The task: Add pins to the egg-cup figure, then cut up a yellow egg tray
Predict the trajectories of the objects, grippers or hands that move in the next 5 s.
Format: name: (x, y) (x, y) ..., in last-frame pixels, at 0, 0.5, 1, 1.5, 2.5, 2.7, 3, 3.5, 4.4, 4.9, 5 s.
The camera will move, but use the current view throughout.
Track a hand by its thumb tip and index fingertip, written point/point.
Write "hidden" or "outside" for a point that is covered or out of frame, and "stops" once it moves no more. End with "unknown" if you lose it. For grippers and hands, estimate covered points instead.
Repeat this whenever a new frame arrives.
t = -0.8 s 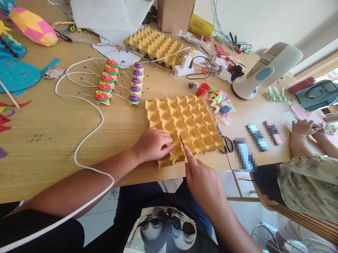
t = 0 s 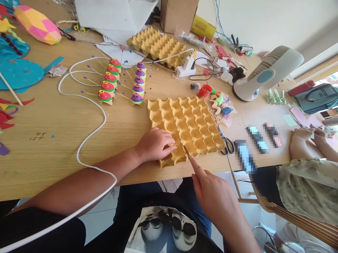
utility knife: (189, 155) (188, 150) (186, 146) (187, 149) (187, 150) (192, 150) (188, 149) (188, 150) (187, 149) (185, 147) (185, 147)
right hand: (198, 175)/(192, 155) (195, 169)/(191, 150) (191, 167)/(189, 148) (192, 169)/(189, 149) (196, 171)/(192, 151) (198, 171)/(193, 150) (195, 169)/(191, 149) (193, 170)/(190, 151) (192, 169)/(190, 150) (188, 166)/(188, 149) (188, 167)/(188, 149)

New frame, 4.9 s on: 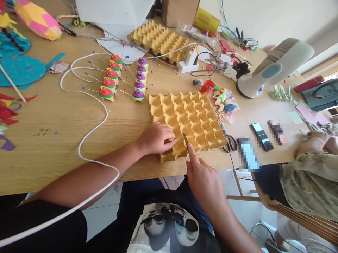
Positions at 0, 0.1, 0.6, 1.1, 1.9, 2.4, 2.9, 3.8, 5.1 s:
utility knife: (187, 144) (187, 144) (188, 145) (189, 147) (190, 148) (190, 149) (191, 149) (191, 146) (192, 149)
right hand: (190, 164)/(190, 146) (190, 164)/(190, 146) (194, 166)/(191, 146) (194, 167)/(191, 147) (197, 170)/(193, 149) (196, 166)/(193, 150) (197, 169)/(193, 152) (201, 166)/(195, 148) (202, 169)/(197, 151)

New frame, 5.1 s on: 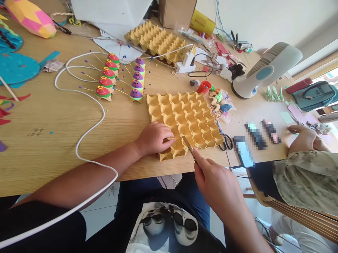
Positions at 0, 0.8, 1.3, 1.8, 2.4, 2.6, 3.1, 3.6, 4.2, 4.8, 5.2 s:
utility knife: (190, 148) (188, 147) (189, 146) (189, 147) (190, 147) (188, 147) (188, 147) (186, 144) (185, 140) (185, 140) (186, 144)
right hand: (199, 167)/(194, 149) (194, 166)/(192, 148) (200, 165)/(193, 147) (204, 168)/(194, 147) (197, 163)/(193, 147) (195, 165)/(192, 149) (194, 166)/(190, 147) (193, 163)/(190, 146) (190, 159)/(187, 143) (191, 161)/(188, 145) (193, 164)/(189, 147)

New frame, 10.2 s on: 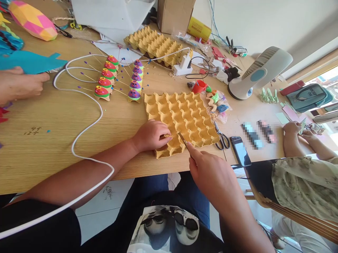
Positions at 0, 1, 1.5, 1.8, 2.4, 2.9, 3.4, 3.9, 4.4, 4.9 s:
utility knife: (185, 143) (185, 147) (186, 154) (190, 154) (187, 157) (187, 157) (187, 158) (185, 151) (185, 152) (185, 154)
right hand: (194, 160)/(188, 144) (192, 168)/(189, 150) (191, 175)/(189, 156) (193, 176)/(193, 157) (191, 178)/(190, 159) (191, 178)/(191, 160) (191, 179)/(190, 161) (190, 175)/(188, 154) (191, 176)/(188, 154) (192, 177)/(189, 155)

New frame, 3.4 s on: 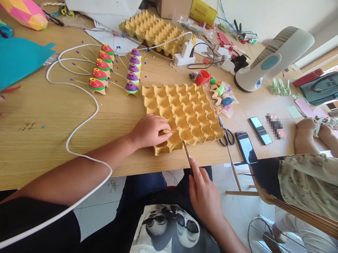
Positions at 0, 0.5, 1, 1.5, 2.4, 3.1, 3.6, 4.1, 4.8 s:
utility knife: (188, 155) (186, 147) (186, 148) (186, 151) (186, 150) (185, 144) (185, 145) (186, 148) (186, 140)
right hand: (192, 177)/(191, 158) (191, 172)/(189, 150) (192, 173)/(189, 151) (193, 175)/(190, 152) (193, 173)/(189, 149) (191, 169)/(188, 148) (190, 170)/(188, 148) (191, 171)/(189, 150) (193, 162)/(189, 142)

